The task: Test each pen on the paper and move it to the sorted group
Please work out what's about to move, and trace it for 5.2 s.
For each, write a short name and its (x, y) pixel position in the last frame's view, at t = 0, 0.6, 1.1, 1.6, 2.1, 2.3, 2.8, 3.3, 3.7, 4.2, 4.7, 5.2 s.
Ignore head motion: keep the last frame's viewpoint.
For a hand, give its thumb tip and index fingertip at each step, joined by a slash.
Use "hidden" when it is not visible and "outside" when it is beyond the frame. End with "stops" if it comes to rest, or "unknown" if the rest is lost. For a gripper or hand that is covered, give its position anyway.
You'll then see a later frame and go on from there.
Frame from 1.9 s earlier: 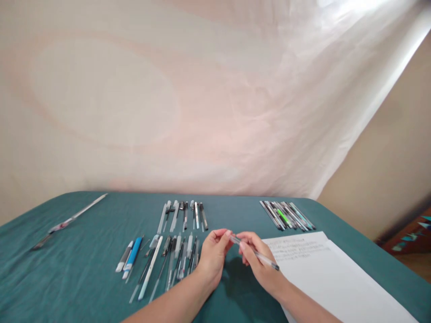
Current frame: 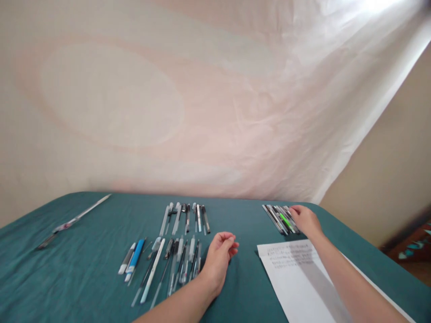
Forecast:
clear pen with frosted cap: (296, 215) (307, 221) stops
clear pen with black grip: (206, 219) (204, 220) (210, 219) (232, 233) (235, 249) (235, 249) (232, 252) (231, 257) (231, 256) (233, 254) (226, 263) (222, 262)
thin ink refill: hidden hidden hidden (233, 238) (233, 243) (223, 231) (204, 218) (205, 217) (211, 220) (228, 237) hidden hidden
left hand: (234, 239)/(232, 238) (227, 241)/(228, 250) (227, 240)/(230, 249) (231, 237)/(231, 239) (235, 238)/(233, 241) (223, 226)/(222, 231) (200, 206)/(198, 208) (201, 206)/(200, 209) (212, 213)/(210, 215) (232, 234)/(232, 234) (223, 234)/(230, 240) (217, 234)/(225, 242)
right hand: (290, 210)/(289, 211) (204, 218)/(207, 208) (212, 221)/(211, 214) (233, 235)/(232, 236) (233, 244)/(234, 248) (233, 244)/(234, 250) (231, 253)/(227, 254) (230, 255)/(226, 255) (231, 254)/(226, 253) (231, 250)/(229, 254) (221, 215)/(219, 219) (201, 210)/(197, 210)

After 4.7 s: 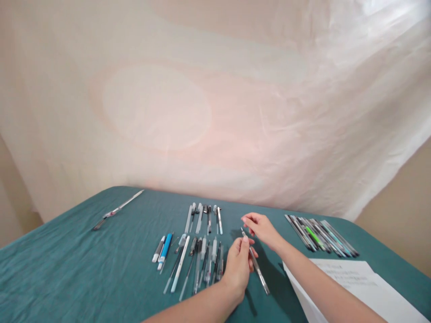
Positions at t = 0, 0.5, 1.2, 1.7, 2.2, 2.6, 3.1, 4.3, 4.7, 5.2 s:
clear pen with black grip: (257, 266) (255, 264) (255, 263) (255, 270) (260, 258) (260, 258) (260, 260) (258, 259) stops
left hand: (249, 237)/(254, 245) (242, 236)/(249, 245) (243, 236)/(250, 245) (251, 238)/(257, 246) (267, 248)/(270, 249) (269, 251)/(272, 249) (273, 256)/(277, 255) (271, 254)/(275, 269) (270, 253)/(272, 271) (266, 249)/(270, 264)
right hand: (245, 218)/(242, 222) (223, 211)/(219, 210) (223, 214)/(221, 214) (246, 230)/(247, 232) (272, 231)/(268, 228) (274, 236)/(270, 234) (278, 246)/(271, 243) (272, 243)/(271, 246) (272, 241)/(270, 247) (268, 237)/(269, 244)

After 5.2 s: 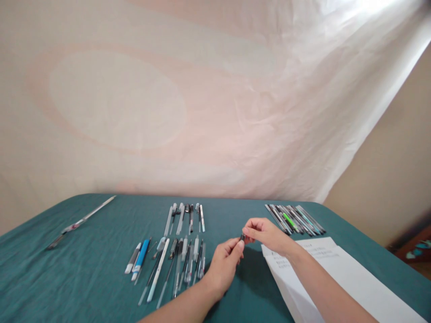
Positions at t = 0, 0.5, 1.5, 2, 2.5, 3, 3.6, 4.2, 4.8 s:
left hand: (243, 242)/(248, 256) (241, 240)/(246, 256) (242, 240)/(247, 250) (241, 238)/(243, 254) (239, 236)/(243, 252) (240, 237)/(242, 253) (241, 237)/(244, 251) (242, 240)/(248, 247) (237, 235)/(245, 236)
right hand: (245, 231)/(247, 236) (245, 232)/(243, 236) (245, 230)/(241, 232) (244, 226)/(239, 231) (244, 226)/(236, 227) (243, 225)/(237, 228) (243, 225)/(239, 230) (241, 225)/(237, 231) (244, 223)/(241, 219)

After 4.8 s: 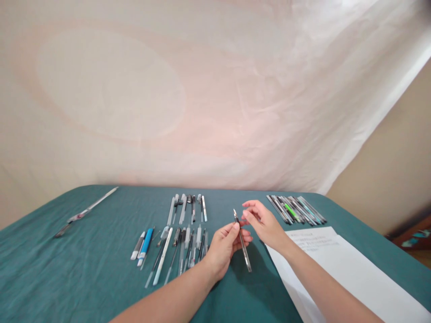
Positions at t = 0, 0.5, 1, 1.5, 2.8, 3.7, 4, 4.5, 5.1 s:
clear pen with black grip: (242, 243) (255, 243) (335, 233) (356, 245) (358, 246) (358, 245) (351, 243) (341, 217) (323, 210)
left hand: (239, 224)/(246, 225) (241, 227)/(246, 229) (285, 297)/(297, 281) (295, 316)/(296, 281) (296, 315)/(297, 283) (292, 315)/(294, 282) (290, 315)/(291, 283) unknown
right hand: (246, 212)/(243, 209) (253, 262)/(244, 234) (316, 228)/(314, 225) (330, 242)/(333, 249) (333, 243)/(336, 251) (332, 239)/(333, 243) (339, 233)/(328, 230) (335, 213)/(331, 210) (318, 207)/(318, 204)

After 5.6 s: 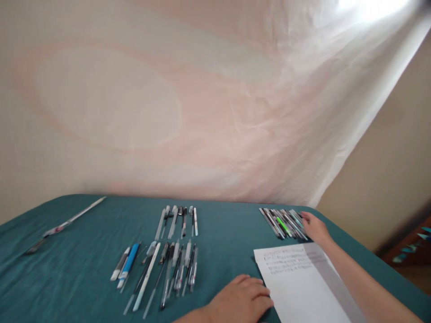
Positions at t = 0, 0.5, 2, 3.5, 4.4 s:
white pen: (195, 221) (195, 221) (228, 252) stops
thin ink refill: hidden (191, 226) (222, 239) hidden hidden
left hand: (273, 322)/(278, 309) (251, 285)/(254, 284) (217, 228)/(218, 233) (196, 219)/(200, 220) (197, 219)/(199, 219)
right hand: (303, 220)/(299, 213) (213, 223)/(212, 220) (227, 254)/(228, 253) (225, 253)/(223, 252) (226, 253)/(224, 253)

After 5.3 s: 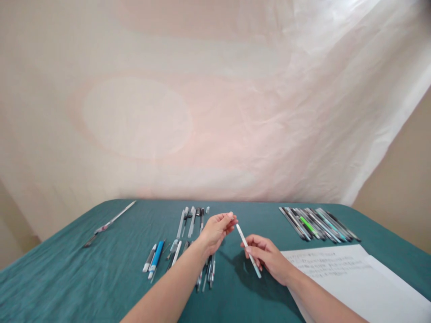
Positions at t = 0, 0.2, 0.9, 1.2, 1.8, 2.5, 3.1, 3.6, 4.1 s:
left hand: (233, 214)/(235, 218) (233, 213)/(235, 218) (238, 219)/(240, 225) (239, 220)/(242, 224) stops

